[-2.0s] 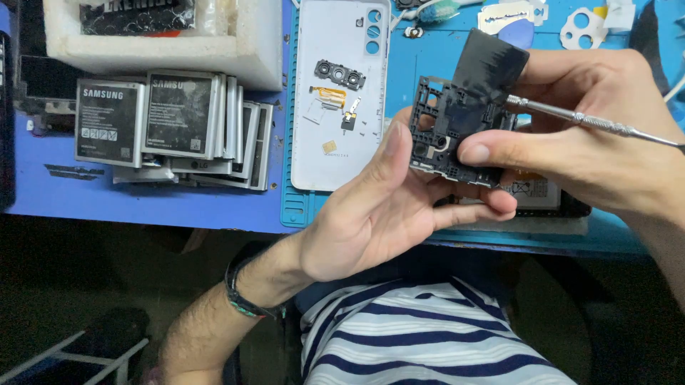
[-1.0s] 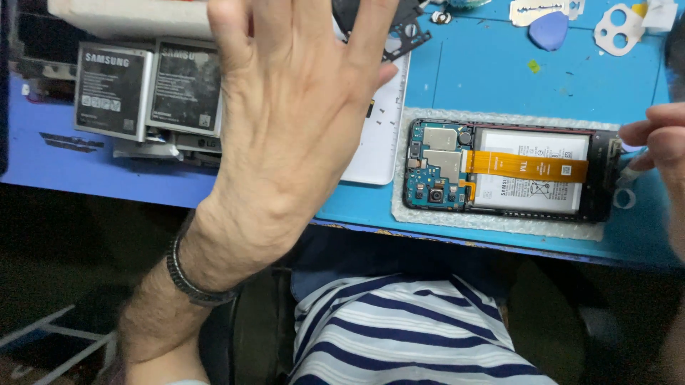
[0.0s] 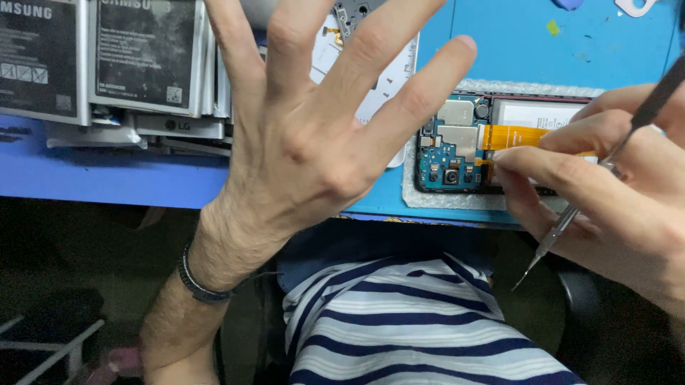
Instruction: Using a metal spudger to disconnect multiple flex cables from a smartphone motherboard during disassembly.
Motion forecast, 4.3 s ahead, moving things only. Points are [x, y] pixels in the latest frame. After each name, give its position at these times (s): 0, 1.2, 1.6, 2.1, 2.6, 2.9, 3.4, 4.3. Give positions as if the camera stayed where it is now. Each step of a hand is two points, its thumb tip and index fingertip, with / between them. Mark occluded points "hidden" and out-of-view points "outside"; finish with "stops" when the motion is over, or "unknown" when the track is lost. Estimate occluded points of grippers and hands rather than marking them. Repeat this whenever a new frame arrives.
metal spudger: [599, 176] [552, 171] [552, 173] [519, 159] [491, 160] [608, 218] [547, 143] [481, 129]
wide orange flex cable: [527, 138] [527, 138] [527, 138] [527, 138] [527, 138] [527, 138] [489, 129] hidden
left hand: [415, 59]/[461, 42] [399, 50]/[457, 13] [418, 60]/[462, 21] [417, 70]/[459, 19] [437, 72]/[465, 30] [417, 57]/[449, 48] [458, 198]/[444, 79] [476, 192]/[458, 40]
right hand: [510, 160]/[505, 150] [484, 157]/[504, 149] [482, 158]/[482, 155] [495, 154]/[494, 148] [494, 175]/[497, 149] [554, 170]/[568, 171] [491, 139]/[505, 137] [487, 135]/[509, 126]

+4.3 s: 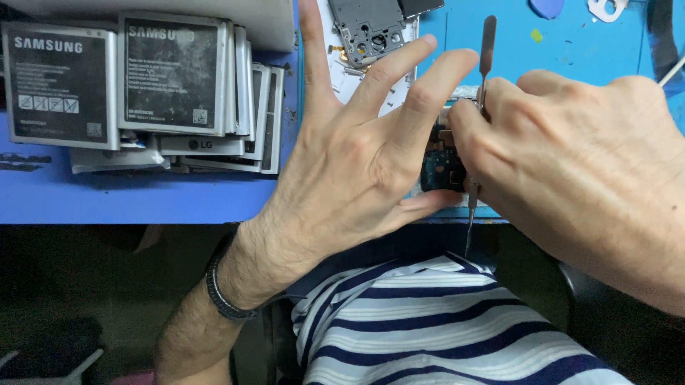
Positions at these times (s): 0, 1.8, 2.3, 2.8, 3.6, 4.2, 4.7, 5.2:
metal spudger: [478, 134] hidden hidden hidden hidden hidden [660, 170] [666, 181]
wide orange flex cable: hidden [581, 159] [577, 153] [568, 143] [564, 158] [556, 151] [549, 145] [542, 143]
left hand: [479, 192]/[458, 57] [427, 162]/[417, 135] [427, 161]/[428, 125] [524, 184]/[535, 134] [559, 195]/[561, 146] [561, 166]/[562, 148] [570, 168]/[569, 151] [556, 185]/[568, 179]
right hand: [485, 139]/[504, 130] [592, 179]/[588, 174] unknown

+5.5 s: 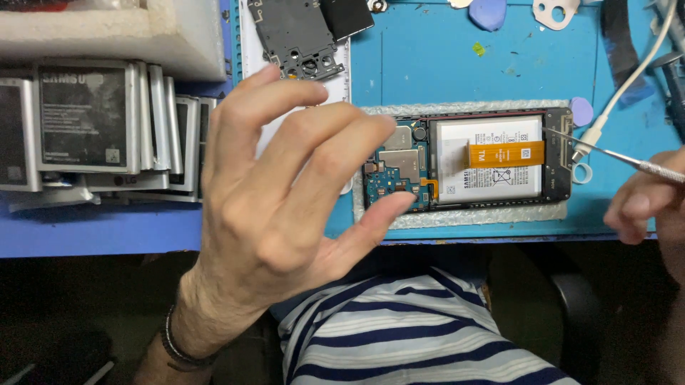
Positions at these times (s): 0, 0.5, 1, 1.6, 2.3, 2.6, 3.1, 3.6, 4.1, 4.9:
metal spudger: [661, 171] [613, 175] [538, 194] [477, 208] [457, 215] [455, 215] [476, 216] [448, 214] stops
left hand: [409, 195]/[382, 123] [428, 225]/[408, 83] [423, 234]/[400, 83] [424, 231]/[398, 82] [420, 224]/[389, 109] [418, 221]/[384, 113] stops
right hand: outside/[626, 207] [638, 204]/[628, 176] [565, 238]/[552, 203] [487, 238]/[471, 219] [479, 254]/[444, 223] [481, 258]/[443, 219] [506, 254]/[457, 226] [474, 262]/[435, 220] [474, 260]/[438, 223] [488, 272]/[437, 228]

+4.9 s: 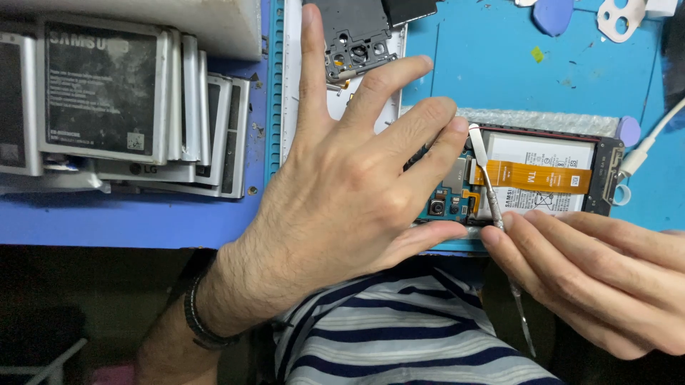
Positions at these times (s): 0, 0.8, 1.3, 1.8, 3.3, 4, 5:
metal spudger: [500, 230] [497, 234] [624, 222] [674, 217] outside hidden outside
left hand: [468, 237]/[454, 116] [470, 237]/[455, 117] [466, 230]/[457, 112] [488, 234]/[488, 68] [489, 220]/[488, 191] [592, 240]/[597, 145] [620, 216]/[591, 124]
right hand: [543, 292]/[488, 241] [545, 278]/[492, 245] unknown

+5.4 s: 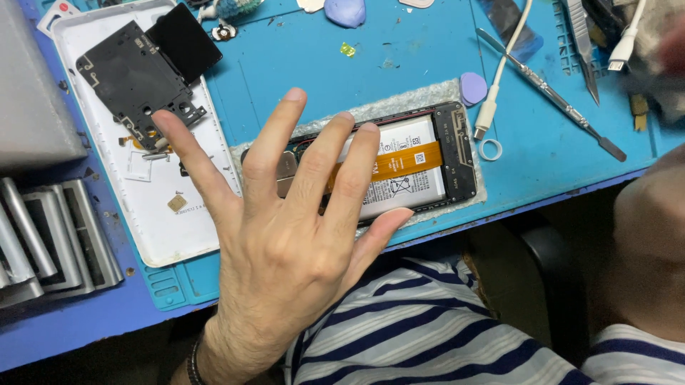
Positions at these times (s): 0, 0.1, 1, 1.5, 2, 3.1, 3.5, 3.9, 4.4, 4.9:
black precision screwdriver: hidden [610, 152] [589, 129] [595, 131] [583, 114] [553, 98] [557, 127] [552, 126] [562, 117] [567, 118]
left hand: [426, 198]/[366, 133] [424, 200]/[366, 135] [427, 199]/[366, 141] [426, 200]/[364, 143] [462, 192]/[420, 118] [549, 144]/[545, 98] [577, 158]/[562, 88] [599, 147]/[542, 128] [581, 173]/[505, 144] [454, 133]/[460, 151]
right hand: [636, 135]/[621, 94] [640, 147]/[613, 112] [592, 129]/[571, 117] [587, 132]/[570, 120] [579, 139]/[631, 73] [571, 97]/[574, 52] [575, 126]/[679, 75] [613, 109]/[651, 106] [580, 111]/[601, 64] [588, 84]/[640, 45]

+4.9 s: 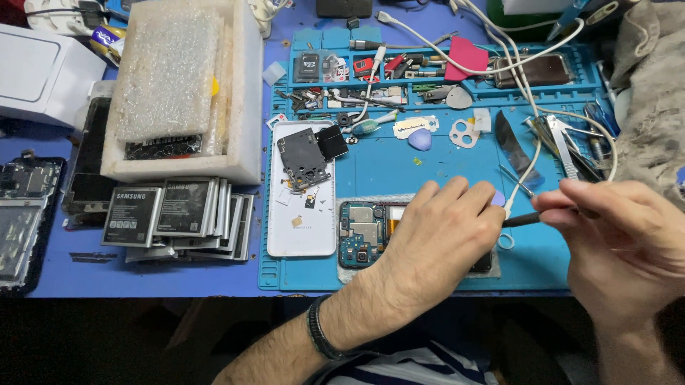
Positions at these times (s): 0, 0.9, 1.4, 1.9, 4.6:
black precision screwdriver: [541, 216] [582, 210] [566, 224] hidden [564, 238]
left hand: [477, 217]/[480, 228] [462, 206]/[467, 217] [287, 209]/[288, 208] [306, 196]/[304, 193] [517, 261]/[508, 208]
right hand: [552, 200]/[572, 184] [614, 197]/[606, 185] [588, 208]/[575, 204] unknown

